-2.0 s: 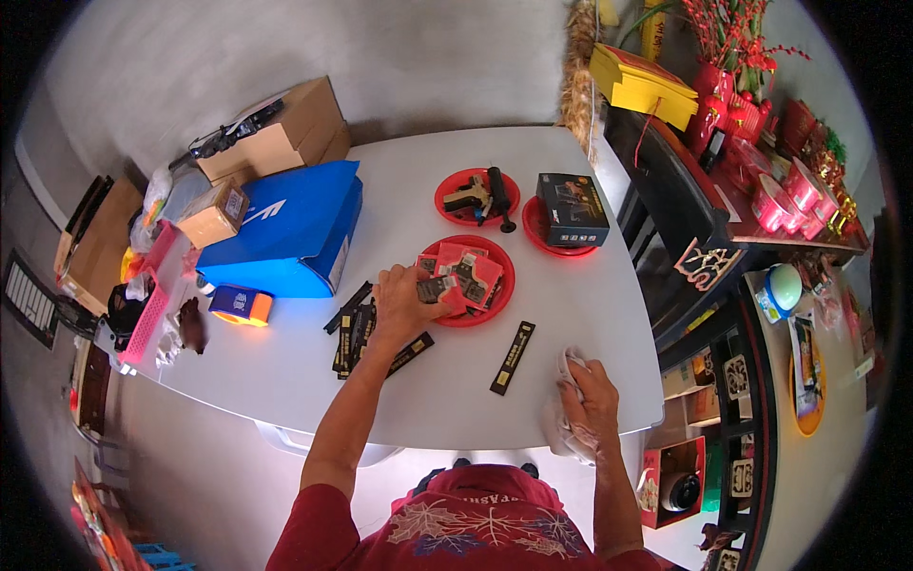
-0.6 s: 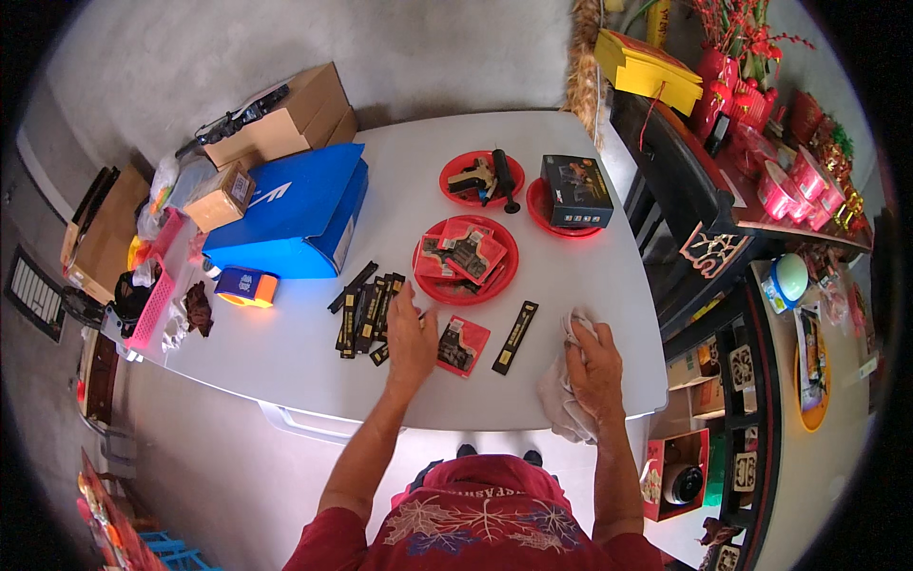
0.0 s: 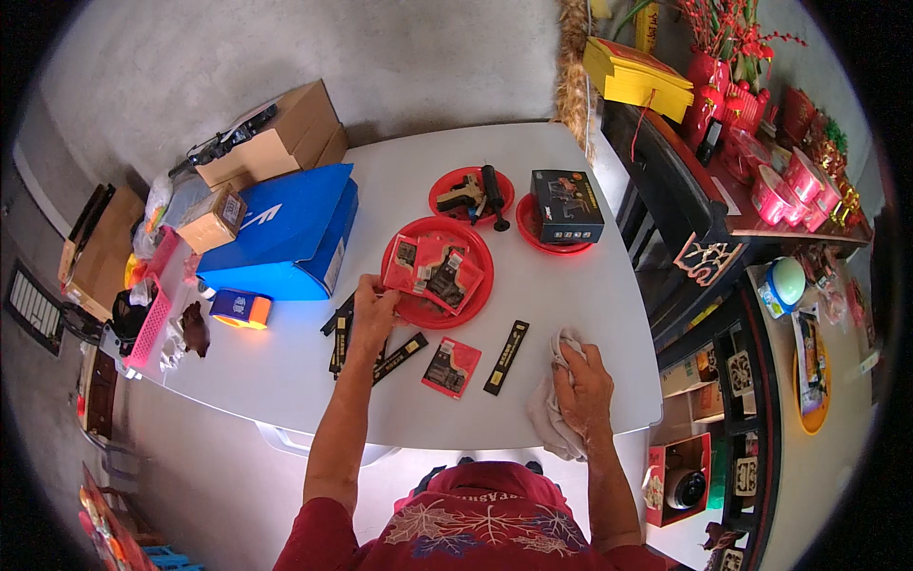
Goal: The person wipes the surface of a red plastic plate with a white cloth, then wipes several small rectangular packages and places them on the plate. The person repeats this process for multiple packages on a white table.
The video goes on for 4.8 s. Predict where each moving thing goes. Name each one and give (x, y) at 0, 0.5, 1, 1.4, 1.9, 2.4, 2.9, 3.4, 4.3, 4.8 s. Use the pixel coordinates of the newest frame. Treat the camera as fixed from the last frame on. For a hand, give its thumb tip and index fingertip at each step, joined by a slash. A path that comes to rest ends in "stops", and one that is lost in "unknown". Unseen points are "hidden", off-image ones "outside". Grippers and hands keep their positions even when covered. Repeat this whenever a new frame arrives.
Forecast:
white cloth: (553, 407) (553, 407) (557, 408) (559, 407) (505, 319) (555, 350) (598, 339) (598, 372) stops
red plastic plate: (438, 273) (397, 276) (391, 240) (384, 244) (537, 323) (531, 325) (552, 332) (522, 350) (479, 461) (458, 469)
pile of red packets: (432, 273) (420, 313) (426, 332) stops
left hand: (395, 289)/(389, 282) (352, 295)/(345, 285) (350, 279)/(338, 272) (345, 270)/(342, 272) (471, 327)/(473, 309) (481, 325)/(482, 301) (515, 320)/(517, 300) (468, 328)/(476, 309) (452, 396)/(490, 393) (380, 437)/(390, 398)
right hand: (564, 368)/(564, 346) (565, 370)/(566, 349) (565, 368)/(569, 345) (579, 361)/(579, 342) (508, 348)/(500, 318) (548, 378)/(544, 355) (611, 328)/(610, 310) (601, 324)/(605, 297) (514, 411)/(500, 397) (513, 420)/(508, 409)

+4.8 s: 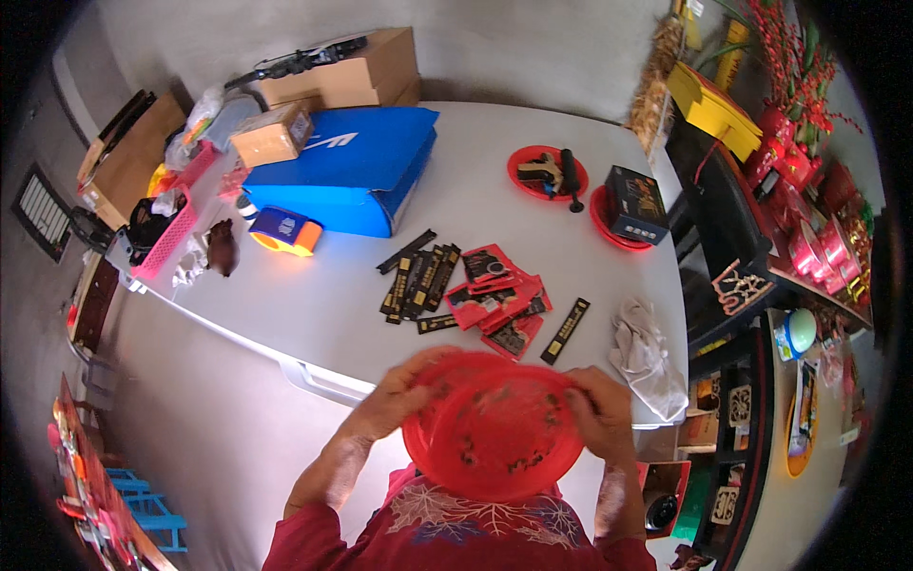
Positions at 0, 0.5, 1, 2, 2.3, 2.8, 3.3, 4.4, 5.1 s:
white cloth: (646, 357) (646, 357) (646, 357) (612, 324) (592, 397) (529, 358) (602, 356) (513, 453) (511, 460)
red plastic plate: (504, 433) (506, 379) (509, 398) (587, 363) (600, 352) (552, 353) (527, 380) (542, 375) (538, 376)
red plastic plate: (449, 393) (319, 301) stops
left hand: (433, 388)/(451, 349) (281, 312)/(263, 295) (461, 385)/(473, 362) (560, 364)/(547, 335) (561, 365)/(552, 337) (500, 352)/(506, 324) (488, 360)/(499, 332) (489, 369)/(499, 337) (496, 364)/(510, 333)
right hand: (573, 390)/(572, 377) (574, 365)/(569, 356) (577, 377)/(585, 359) (601, 352)/(611, 322) (587, 419)/(594, 387) (521, 404)/(521, 356) (594, 364)/(627, 332) (511, 476)/(522, 433) (528, 497)/(508, 459)

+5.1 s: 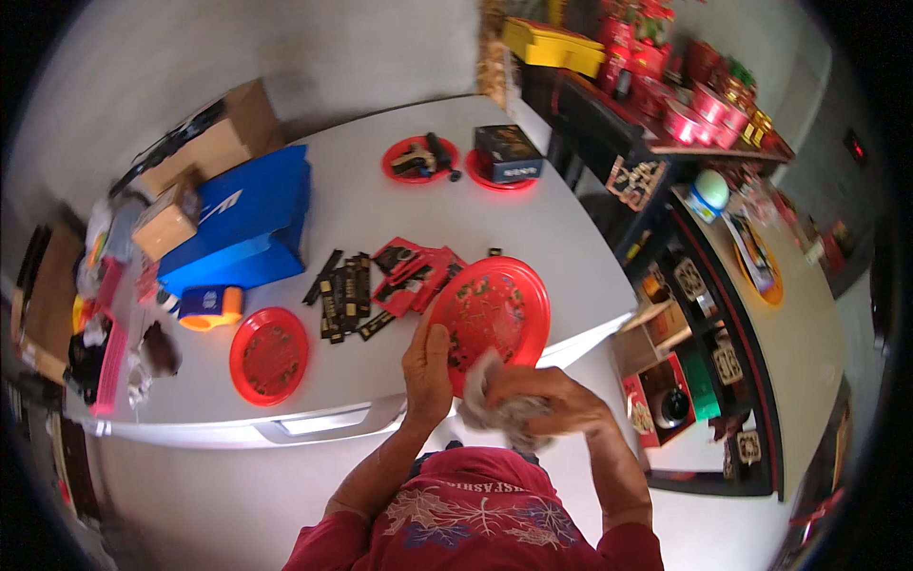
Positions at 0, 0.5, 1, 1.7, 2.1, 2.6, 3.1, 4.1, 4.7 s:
white cloth: (499, 403) (440, 358) (395, 285) (378, 305) (410, 418) (456, 392) (532, 370) (581, 343) (303, 370)
red plastic plate: (485, 323) (465, 318) (409, 362) (376, 349) (349, 354) (442, 333) (532, 316) (556, 253) (556, 253)
red plastic plate: (270, 355) (270, 355) (270, 355) (270, 355) (270, 355) (270, 355) (270, 355) (270, 355) (283, 375)
left hand: (442, 328)/(442, 299) (443, 345)/(417, 308) (380, 349)/(374, 320) (354, 371)/(341, 333) (323, 371)/(320, 338) (411, 362)/(399, 332) (479, 329)/(468, 305) (417, 291)/(383, 270) (309, 410)/(306, 397)
right hand: (535, 428)/(498, 404) (467, 378)/(460, 337) (418, 305)/(402, 276) (401, 324)/(376, 295) (438, 399)/(410, 395) (481, 397)/(458, 385) (554, 379)/(538, 372) (592, 342)/(576, 329) (332, 373)/(309, 363)

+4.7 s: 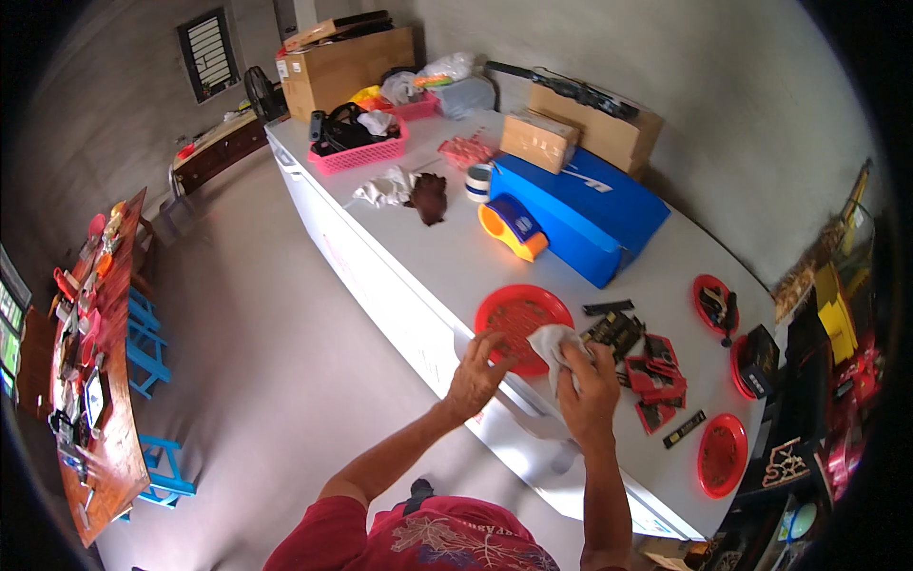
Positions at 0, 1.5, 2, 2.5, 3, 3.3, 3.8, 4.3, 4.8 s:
white cloth: (556, 348) (378, 286) (314, 218) (308, 192) (290, 206) (278, 215) (237, 241) (171, 266) (141, 285)
red plastic plate: (522, 328) (374, 256) (300, 225) (303, 208) (315, 204) (297, 209) (244, 227) (172, 260) (139, 285)
left hand: (501, 365)/(513, 357) (346, 274)/(344, 260) (279, 227)/(291, 227) (282, 210)/(294, 211) (291, 206)/(297, 207) (271, 213)/(280, 215) (230, 233)/(234, 234) (164, 270)/(167, 273) (134, 296)/(132, 298)
right hand: (569, 372)/(569, 350) (390, 294)/(386, 280) (318, 232)/(316, 219) (309, 205)/(307, 192) (291, 214)/(290, 195) (283, 224)/(276, 218) (247, 244)/(243, 225) (174, 267)/(166, 261) (148, 275)/(140, 274)

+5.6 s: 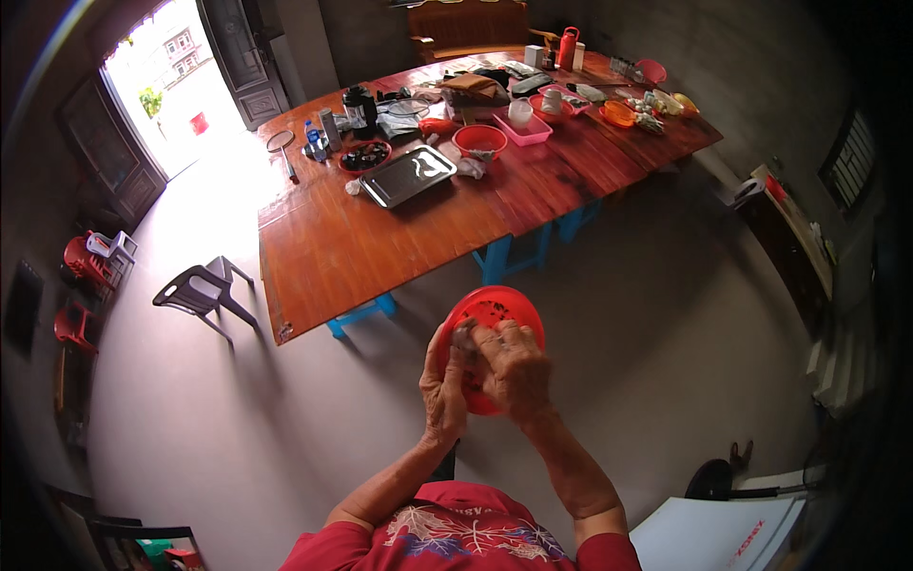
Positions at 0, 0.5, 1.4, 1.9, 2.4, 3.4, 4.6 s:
white cloth: (468, 350) (440, 238) (438, 157) (418, 136) (414, 163) (401, 224) (318, 300)
red plastic plate: (489, 347) (439, 216) (438, 136) (422, 152) (425, 165) (386, 219) (300, 338)
left hand: (455, 349)/(449, 321) (410, 216)/(406, 206) (425, 136)/(418, 137) (403, 151)/(397, 155) (410, 166)/(401, 171) (384, 224)/(365, 228) (289, 358)/(284, 360)
right hand: (482, 355)/(478, 330) (464, 238)/(453, 223) (450, 161)/(446, 155) (428, 138)/(421, 131) (424, 165)/(417, 162) (455, 177)/(457, 171) (329, 286)/(331, 283)

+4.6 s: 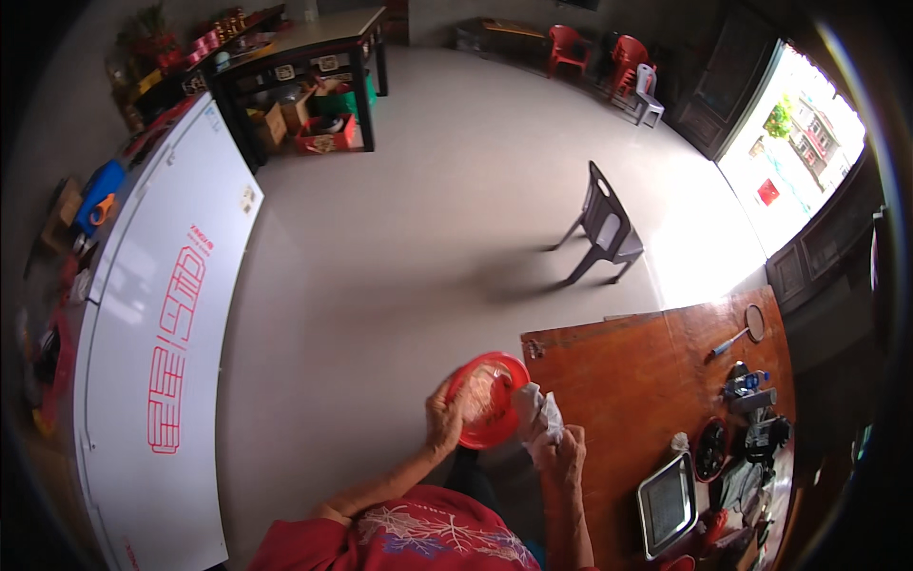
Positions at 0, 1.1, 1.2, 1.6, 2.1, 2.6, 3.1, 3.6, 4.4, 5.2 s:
white cloth: (539, 418) (319, 139) (317, 134) (290, 105) (269, 99) (219, 107) (203, 106) (184, 90) (178, 100) (186, 98)
red plastic plate: (486, 401) (318, 165) (310, 159) (280, 125) (260, 102) (226, 118) (177, 138) (197, 119) (181, 114) (166, 119)
left hand: (465, 382)/(468, 371) (284, 159)/(291, 159) (279, 156)/(285, 155) (247, 133)/(257, 132) (228, 114)/(236, 115) (205, 130)/(206, 132) (173, 143)/(170, 146) (194, 125)/(198, 119) (180, 111)/(179, 112) (161, 125)/(156, 130)
right hand: (550, 438)/(554, 439) (314, 171)/(306, 150) (313, 162)/(307, 142) (290, 116)/(285, 103) (279, 100)/(269, 95) (225, 118)/(218, 109) (201, 118)/(196, 110) (185, 89)/(181, 91) (180, 101)/(177, 102) (193, 97)/(185, 95)

